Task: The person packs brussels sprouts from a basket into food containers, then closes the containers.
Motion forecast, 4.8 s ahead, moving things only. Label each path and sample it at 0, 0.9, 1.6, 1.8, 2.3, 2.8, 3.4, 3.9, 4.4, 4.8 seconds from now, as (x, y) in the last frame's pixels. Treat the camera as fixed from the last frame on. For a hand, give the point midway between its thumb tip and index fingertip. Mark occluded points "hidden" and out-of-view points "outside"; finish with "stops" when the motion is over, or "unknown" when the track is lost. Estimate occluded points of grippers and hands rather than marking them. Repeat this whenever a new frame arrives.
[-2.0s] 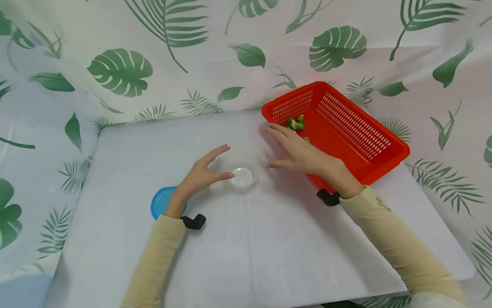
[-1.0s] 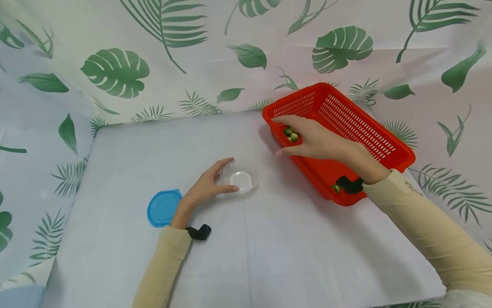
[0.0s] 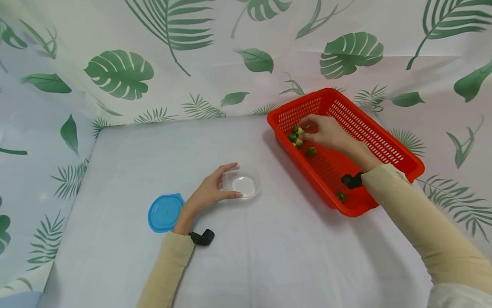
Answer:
green brussels sprout: (301, 133) (300, 132) (302, 132) (305, 130) (307, 130) (306, 129) (295, 133) (277, 140) (261, 155) (250, 167)
right hand: (309, 133) (308, 132) (309, 132) (313, 130) (318, 130) (313, 129) (303, 134) (285, 141) (268, 156) (258, 169)

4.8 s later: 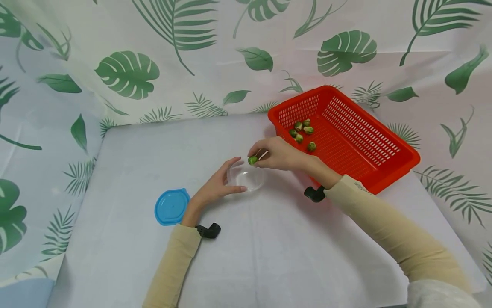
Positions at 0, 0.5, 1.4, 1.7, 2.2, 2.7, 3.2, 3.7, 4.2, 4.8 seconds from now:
green brussels sprout: (252, 160) (245, 170) (238, 175) stops
right hand: (260, 162) (253, 172) (246, 175) (246, 175) (248, 176) (255, 170) (270, 155) (288, 137) (301, 130) (307, 130)

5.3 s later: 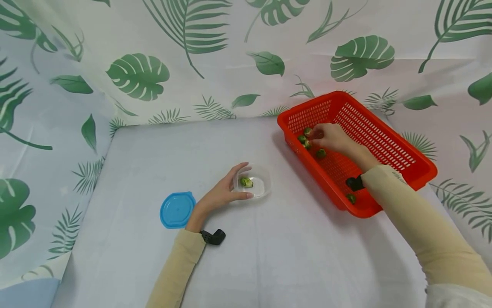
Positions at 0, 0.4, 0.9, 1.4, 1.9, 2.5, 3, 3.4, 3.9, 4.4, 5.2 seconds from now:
green brussels sprout: (307, 144) (307, 143) (309, 143) (315, 142) (317, 138) (314, 137) (309, 137) (297, 143) (278, 152) (264, 163) (253, 176)
right hand: (318, 140) (316, 142) (316, 142) (322, 142) (323, 139) (320, 137) (315, 138) (304, 142) (285, 153) (272, 165) (260, 177)

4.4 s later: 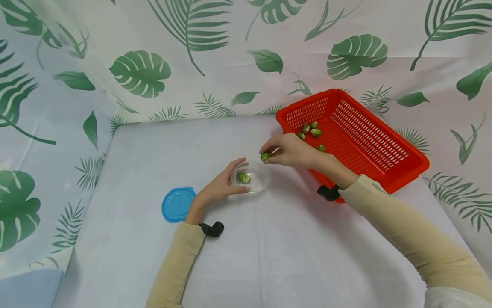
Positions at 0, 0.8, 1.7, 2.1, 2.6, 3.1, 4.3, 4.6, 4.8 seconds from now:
green brussels sprout: (264, 157) (253, 170) (248, 176) stops
right hand: (272, 159) (260, 172) (258, 175) (258, 175) (257, 173) (255, 174) (274, 155) (284, 148) (292, 142)

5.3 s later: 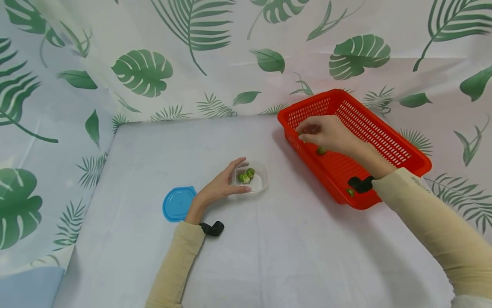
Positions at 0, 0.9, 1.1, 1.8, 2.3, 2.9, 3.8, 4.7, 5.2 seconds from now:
green brussels sprout: (321, 151) (321, 151) (321, 151) (322, 148) (319, 144) (313, 139) (306, 133) (297, 134) (289, 139)
right hand: (307, 136) (328, 147) (329, 149) (328, 151) (325, 144) (320, 139) (313, 134) (305, 135) (296, 140)

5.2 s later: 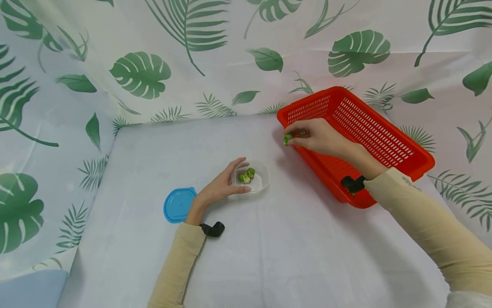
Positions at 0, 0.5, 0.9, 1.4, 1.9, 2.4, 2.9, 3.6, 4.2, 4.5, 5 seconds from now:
green brussels sprout: (288, 139) (280, 144) (271, 152) (262, 160) (253, 170) (247, 178) (244, 182) stops
right hand: (295, 139) (288, 142) (279, 152) (270, 161) (261, 171) (256, 180) (251, 186) (251, 185) (251, 185) (253, 183) (257, 178)

